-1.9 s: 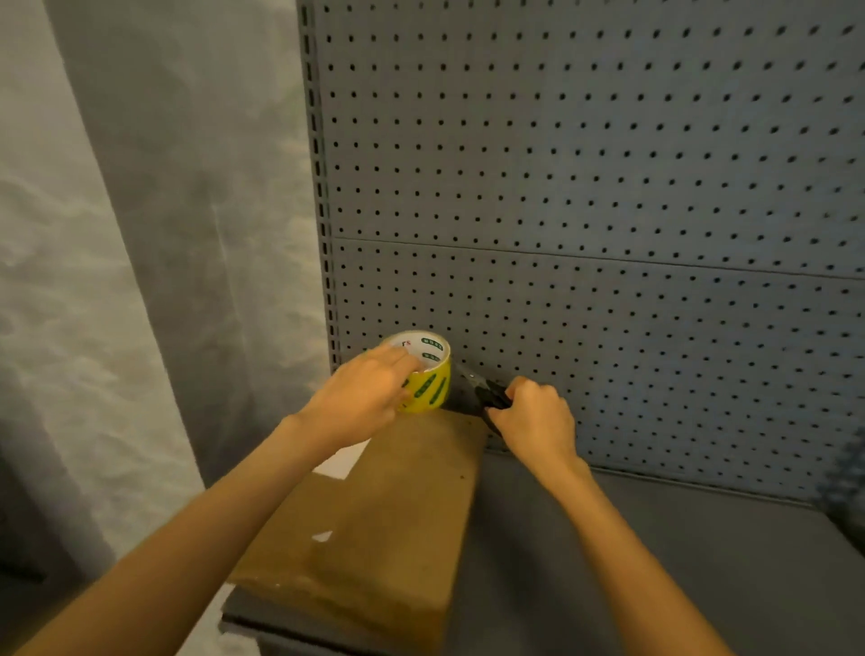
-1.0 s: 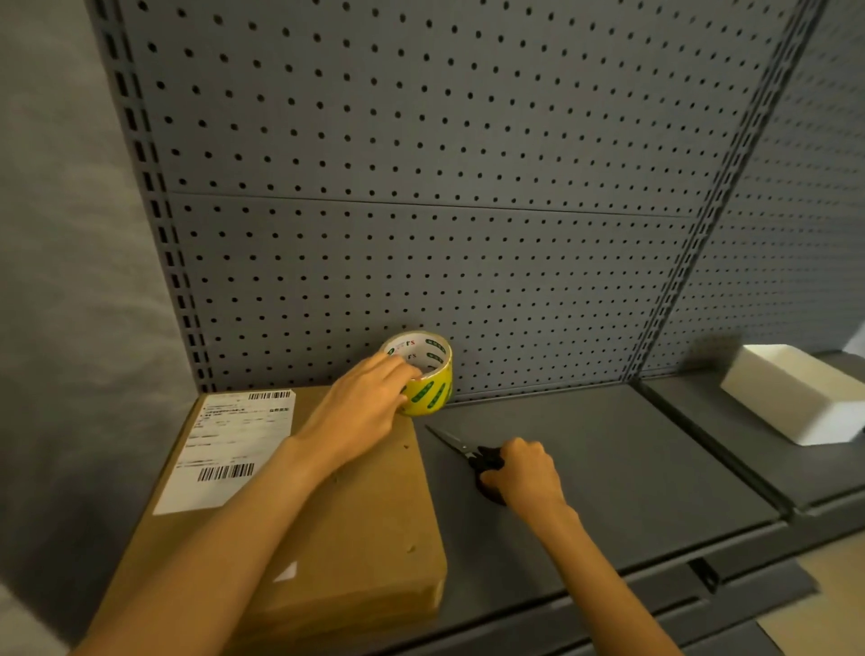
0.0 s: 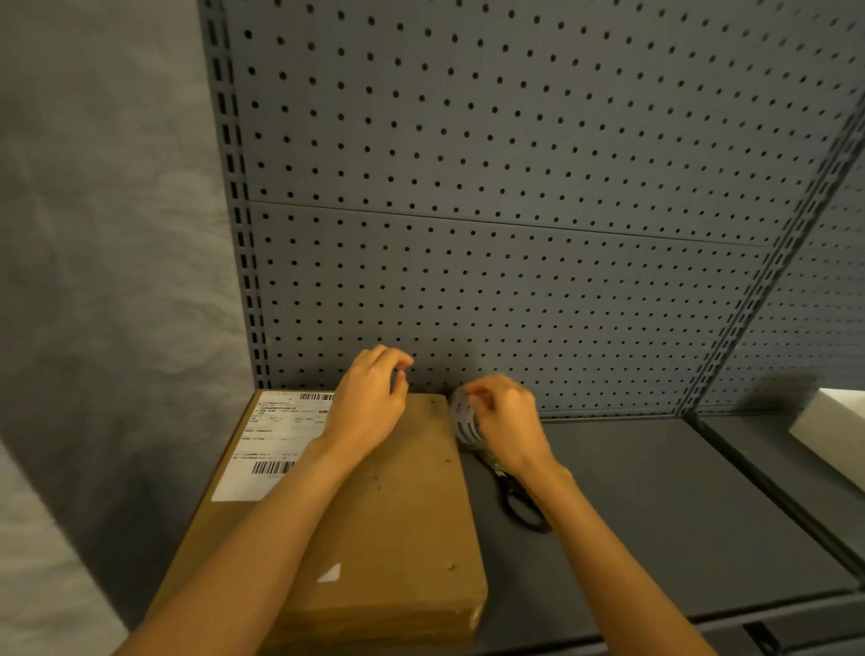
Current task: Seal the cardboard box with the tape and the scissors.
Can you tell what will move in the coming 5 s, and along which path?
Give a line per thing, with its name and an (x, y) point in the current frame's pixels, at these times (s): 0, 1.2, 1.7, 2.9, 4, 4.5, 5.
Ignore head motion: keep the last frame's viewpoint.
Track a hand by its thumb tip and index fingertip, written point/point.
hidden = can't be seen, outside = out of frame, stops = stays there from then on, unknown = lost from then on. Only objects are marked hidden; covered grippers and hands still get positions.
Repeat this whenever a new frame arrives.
yellow tape roll: (472, 415) (467, 388) (455, 373) (465, 374) (458, 377) stops
left hand: (399, 368)/(408, 358) (443, 364)/(446, 363) (456, 390)/(431, 333) (472, 415)/(453, 330) (467, 387)/(443, 334) (467, 383)/(440, 333) (461, 371)/(437, 331)
right hand: (476, 393)/(467, 386) (463, 395)/(483, 344) (465, 379)/(462, 365) (483, 376)/(477, 368) (490, 389)/(468, 372) (487, 377)/(469, 367) (480, 383)/(464, 362)

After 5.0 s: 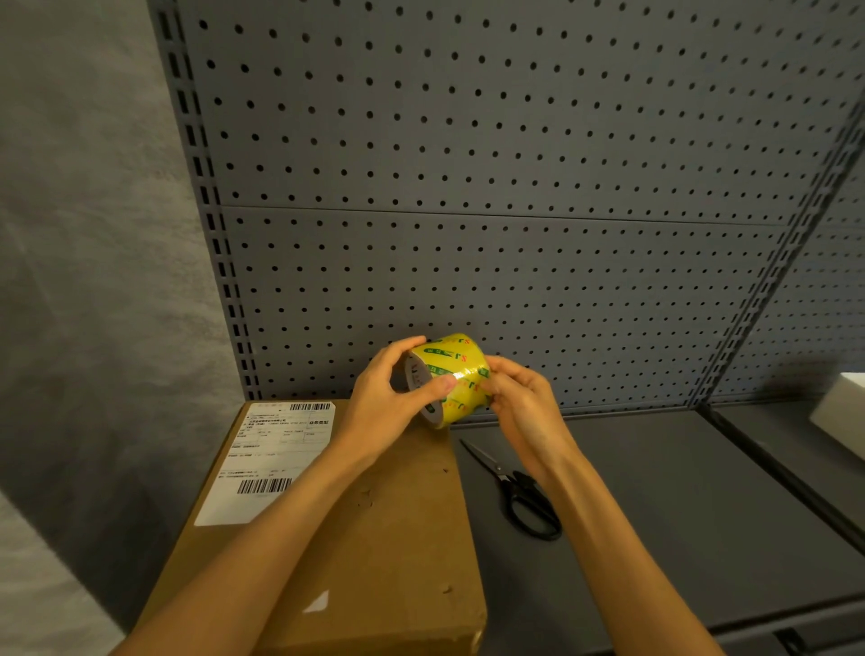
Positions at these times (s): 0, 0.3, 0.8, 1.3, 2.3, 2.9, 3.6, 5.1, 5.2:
yellow tape roll: (447, 380) (448, 378) (460, 372) (435, 386) (429, 385) (438, 385) stops
left hand: (455, 376)/(429, 334) (448, 377)/(427, 333) (458, 399)/(439, 361) (429, 366)/(439, 350) (432, 364)/(416, 334) (437, 361)/(422, 332) (434, 360)/(423, 335) (424, 369)/(423, 372) (422, 370)/(420, 376)
right hand: (477, 387)/(459, 366) (473, 379)/(459, 365) (477, 363)/(468, 358) (455, 382)/(479, 351) (447, 386)/(449, 394) (457, 394)/(453, 392) (454, 388)/(453, 393) (443, 399)/(426, 383) (443, 399)/(426, 386)

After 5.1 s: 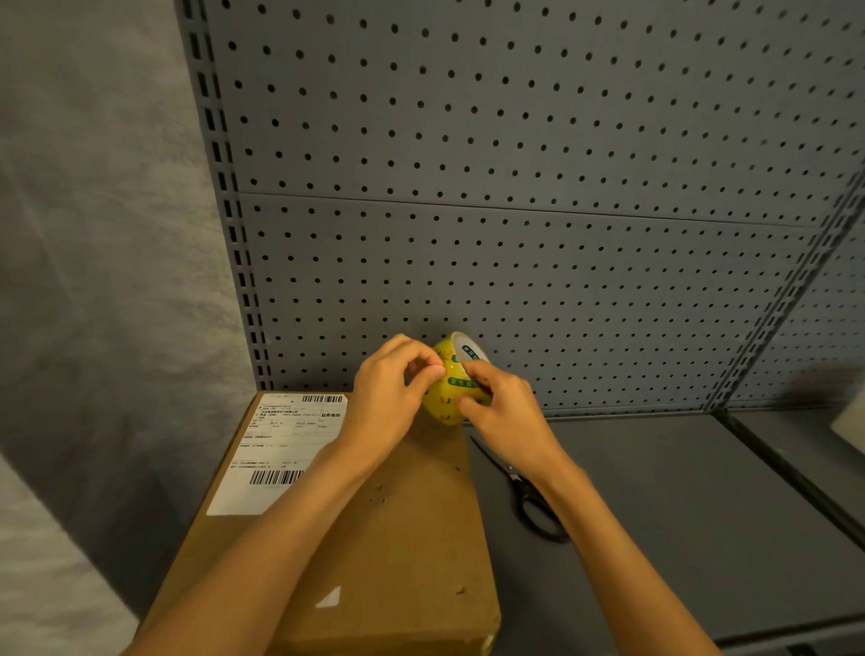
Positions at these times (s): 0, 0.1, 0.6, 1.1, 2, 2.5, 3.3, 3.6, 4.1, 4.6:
yellow tape roll: (457, 380) (456, 380) (460, 382) (458, 384) (462, 381) (463, 381) (456, 389) (453, 394) (453, 382) (475, 388)
left hand: (439, 364)/(438, 368) (437, 366)/(435, 372) (439, 363)/(439, 378) (439, 368)/(441, 373) (425, 357)/(434, 361) (426, 363)/(435, 371) (423, 353)/(434, 357) (425, 353)/(433, 356) (412, 350)/(426, 358) (426, 370)/(431, 372)
right hand: (457, 396)/(441, 380) (457, 396)/(440, 382) (462, 396)/(449, 392) (460, 395)/(445, 383) (459, 357)/(457, 354) (454, 354)/(462, 349) (446, 373)/(451, 345) (433, 448)/(462, 378) (447, 422)/(479, 363) (475, 399)/(481, 351)

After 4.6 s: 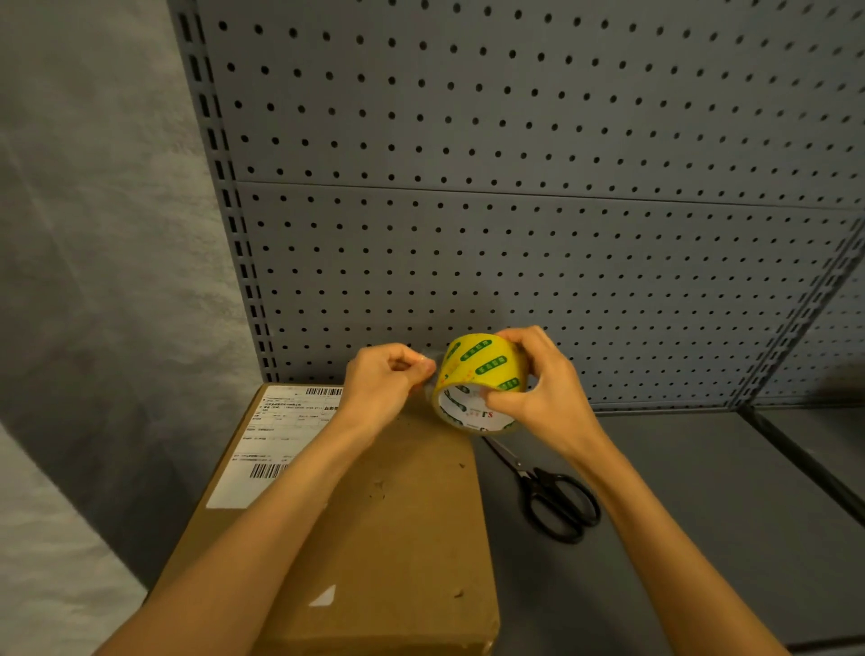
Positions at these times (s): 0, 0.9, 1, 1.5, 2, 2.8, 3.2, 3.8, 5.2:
yellow tape roll: (480, 383) (487, 369) (489, 372) (514, 379) (510, 388) (502, 397) (501, 397) (502, 400) (504, 403)
left hand: (430, 363)/(435, 365) (422, 351)/(430, 362) (425, 355)/(433, 362) (438, 364)/(445, 369) (430, 367)/(436, 375) (422, 379)/(421, 392) (423, 383)/(422, 391) (417, 384)/(413, 381) (459, 413)/(452, 371)
right hand: (479, 394)/(486, 344) (489, 383)/(486, 328) (489, 388)/(488, 332) (510, 405)/(505, 342) (507, 401)/(513, 338) (490, 391)/(478, 353) (485, 392)/(474, 355) (482, 393)/(474, 357) (515, 419)/(520, 379)

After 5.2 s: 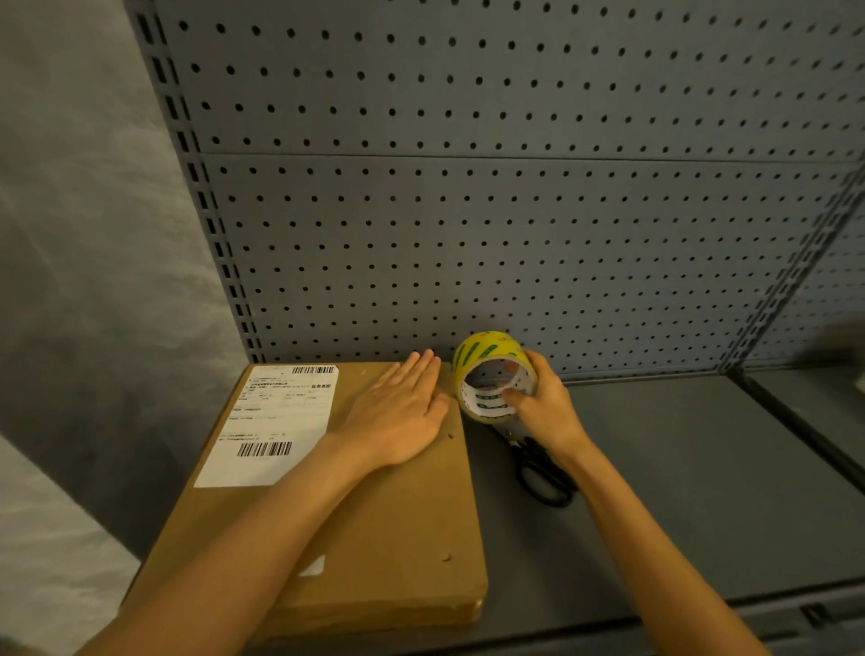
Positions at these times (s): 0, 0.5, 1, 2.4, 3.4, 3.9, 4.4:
yellow tape roll: (493, 376) (536, 388) (543, 389) (522, 349) (520, 386) stops
left hand: (446, 387)/(439, 345) (444, 393)/(439, 351) (446, 394)/(448, 352) (440, 397)/(428, 350) (440, 396)/(437, 352) (462, 355)/(461, 339) (513, 369)/(500, 358)
right hand: (505, 391)/(509, 351) (575, 393)/(552, 350) (582, 390)/(551, 349) (558, 333)/(527, 296) (557, 386)/(525, 344) (552, 391)/(524, 350) (530, 395)/(546, 342)

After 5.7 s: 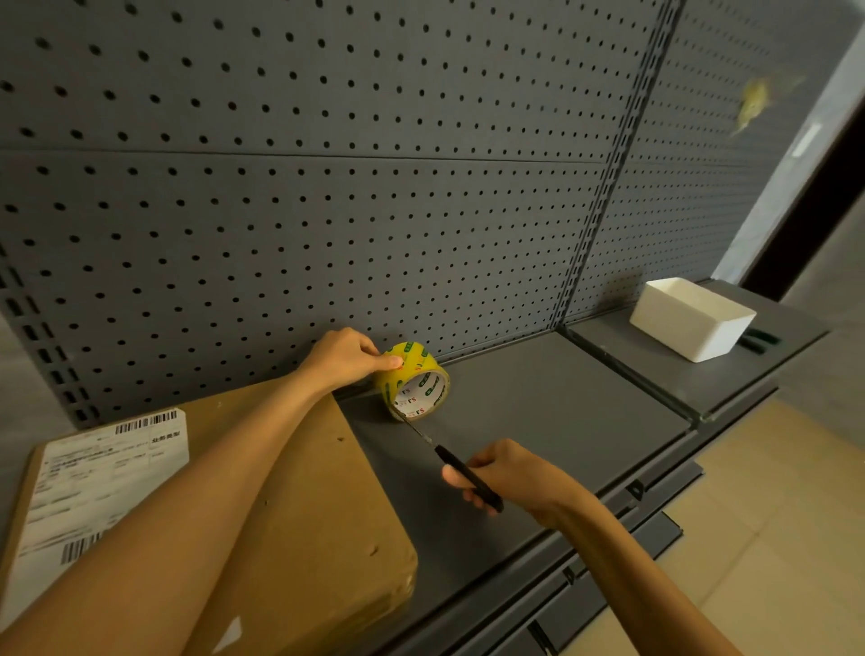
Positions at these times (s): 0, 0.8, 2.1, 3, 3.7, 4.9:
black-handled scissors: (453, 461) (411, 444) stops
left hand: (403, 359)/(383, 359) (403, 360)/(394, 359) (401, 356)/(391, 351) (407, 357)/(393, 356) (410, 370)/(402, 359) (394, 361)/(403, 352)
right hand: (434, 468)/(450, 489) (397, 425)/(397, 473) (398, 447)/(410, 479) (420, 453)/(433, 445) (439, 389)/(439, 393) (422, 399)/(418, 367)

